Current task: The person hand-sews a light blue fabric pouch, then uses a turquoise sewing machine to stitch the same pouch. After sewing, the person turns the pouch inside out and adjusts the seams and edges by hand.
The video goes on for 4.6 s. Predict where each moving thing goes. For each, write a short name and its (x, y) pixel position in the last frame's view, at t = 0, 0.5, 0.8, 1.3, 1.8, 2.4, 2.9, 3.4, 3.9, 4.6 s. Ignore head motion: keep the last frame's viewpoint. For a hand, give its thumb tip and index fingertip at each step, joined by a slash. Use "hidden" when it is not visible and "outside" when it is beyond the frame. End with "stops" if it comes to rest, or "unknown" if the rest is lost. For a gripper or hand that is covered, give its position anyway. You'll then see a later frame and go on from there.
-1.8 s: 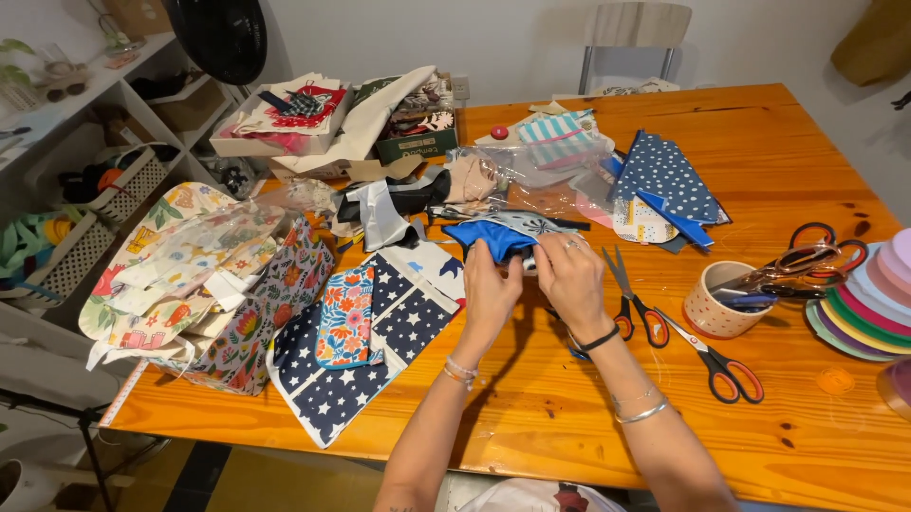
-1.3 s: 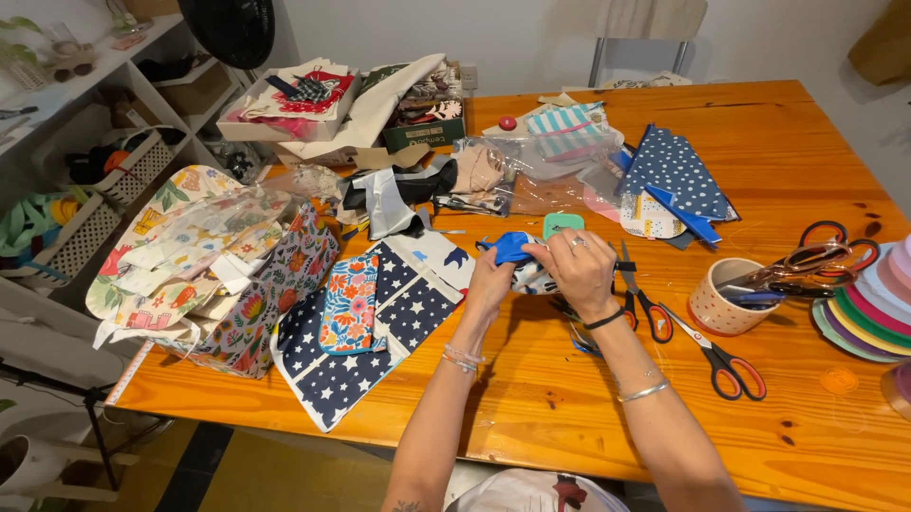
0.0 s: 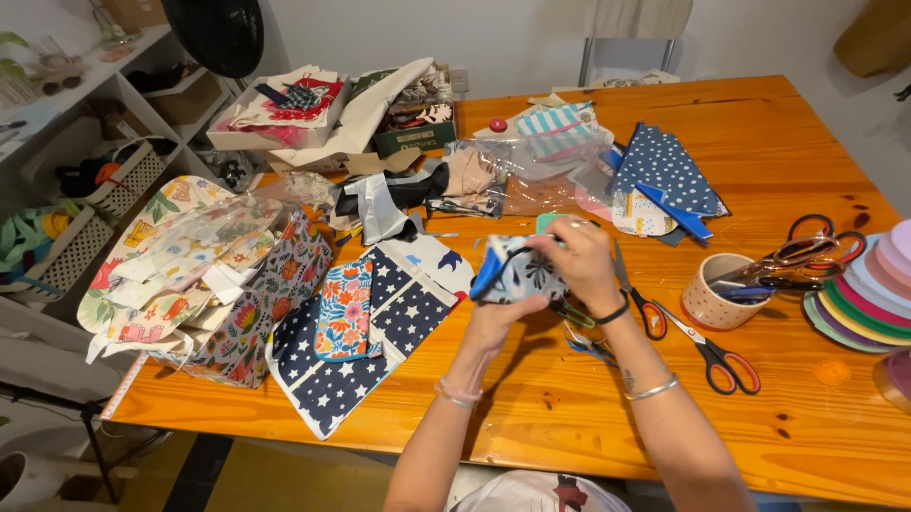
light blue patterned fabric pouch: (515, 274) (497, 257) (498, 257) (509, 264) (513, 264) (508, 267) (508, 265) (506, 262) (533, 244) (538, 286)
left hand: (546, 301)/(534, 262) (531, 280)/(511, 258) (537, 267)/(518, 240) (505, 245)/(507, 242) (546, 263)/(520, 238) (530, 266)/(513, 246) (524, 264)/(515, 247) (486, 222)/(483, 229) (472, 247)/(473, 257) (509, 240)/(473, 192)
right hand: (524, 238)/(545, 243) (534, 245)/(530, 247) (540, 250)/(532, 248) (539, 254)/(534, 273) (544, 238)/(560, 275) (534, 240)/(541, 263) (534, 248)/(538, 266) (544, 241)/(543, 241) (606, 201)/(603, 210) (540, 222)/(556, 226)

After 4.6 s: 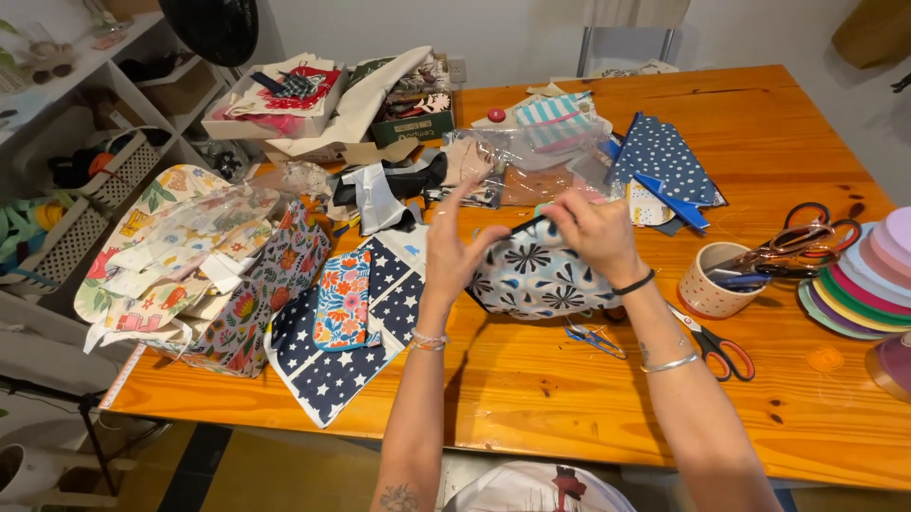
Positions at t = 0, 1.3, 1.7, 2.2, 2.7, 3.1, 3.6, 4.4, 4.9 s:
green thread snips: (575, 303) (575, 303) (575, 303) (575, 303) (575, 303) (575, 303) (575, 303) (613, 219) (543, 223)
left hand: (511, 226)/(475, 177) (519, 219)/(519, 217) (525, 226)/(529, 221) (532, 232)/(532, 227) (523, 228)/(532, 221) (522, 232)/(533, 223) (509, 223)/(516, 212) (506, 229)/(510, 208) (517, 236)/(526, 213)
right hand: (541, 208)/(558, 213) (542, 221)/(543, 196) (540, 217)/(542, 218) (543, 217)/(545, 212) (536, 227)/(543, 225) (538, 223)/(543, 231) (561, 225)/(565, 223) (603, 236)/(613, 212) (556, 233)/(552, 202)

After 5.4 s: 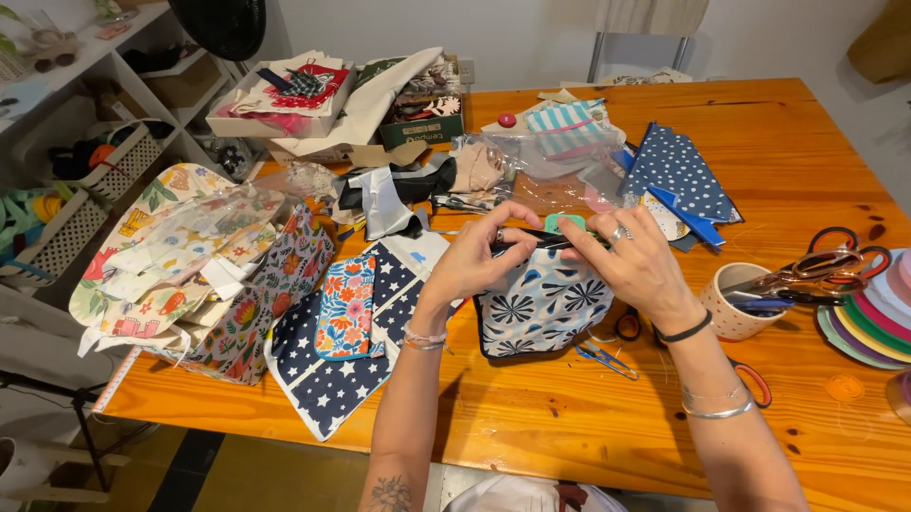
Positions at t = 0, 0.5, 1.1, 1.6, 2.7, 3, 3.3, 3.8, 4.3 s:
green thread snips: (557, 239) (557, 242) (563, 244) (562, 246) (559, 247) (557, 247) (557, 248) (586, 258) (577, 262)
left hand: (531, 245)/(539, 225) (532, 248)/(541, 227) (536, 252)/(546, 231) (538, 249)/(550, 226) (538, 250)/(550, 230) (539, 251)/(550, 232) (538, 252)/(550, 235) (546, 268)/(550, 237) (554, 268)/(552, 243)
right hand: (564, 248)/(557, 217) (567, 250)/(561, 221) (570, 253)/(566, 223) (570, 253)/(564, 225) (580, 258)/(564, 233) (578, 257)/(563, 235) (576, 257)/(562, 235) (561, 265)/(558, 249) (562, 270)/(561, 253)

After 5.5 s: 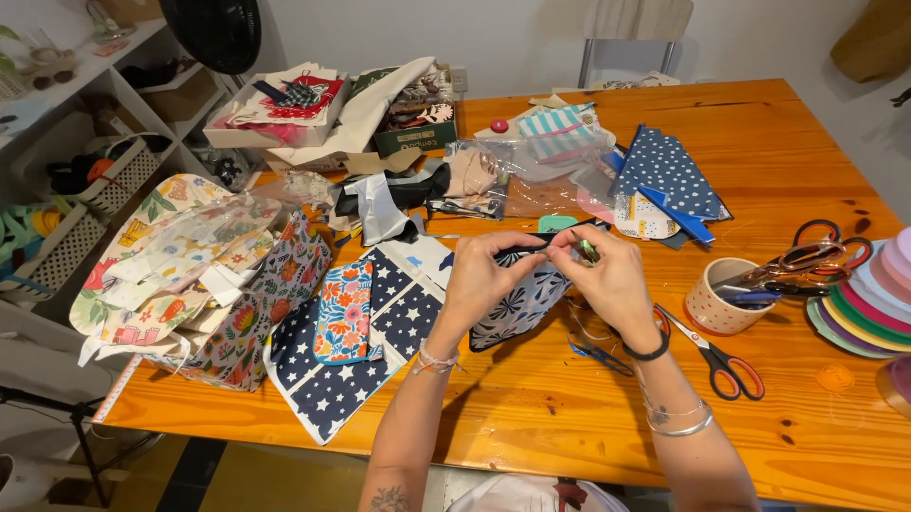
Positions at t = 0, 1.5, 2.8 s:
green thread snips: (584, 250) (563, 234) (562, 229)

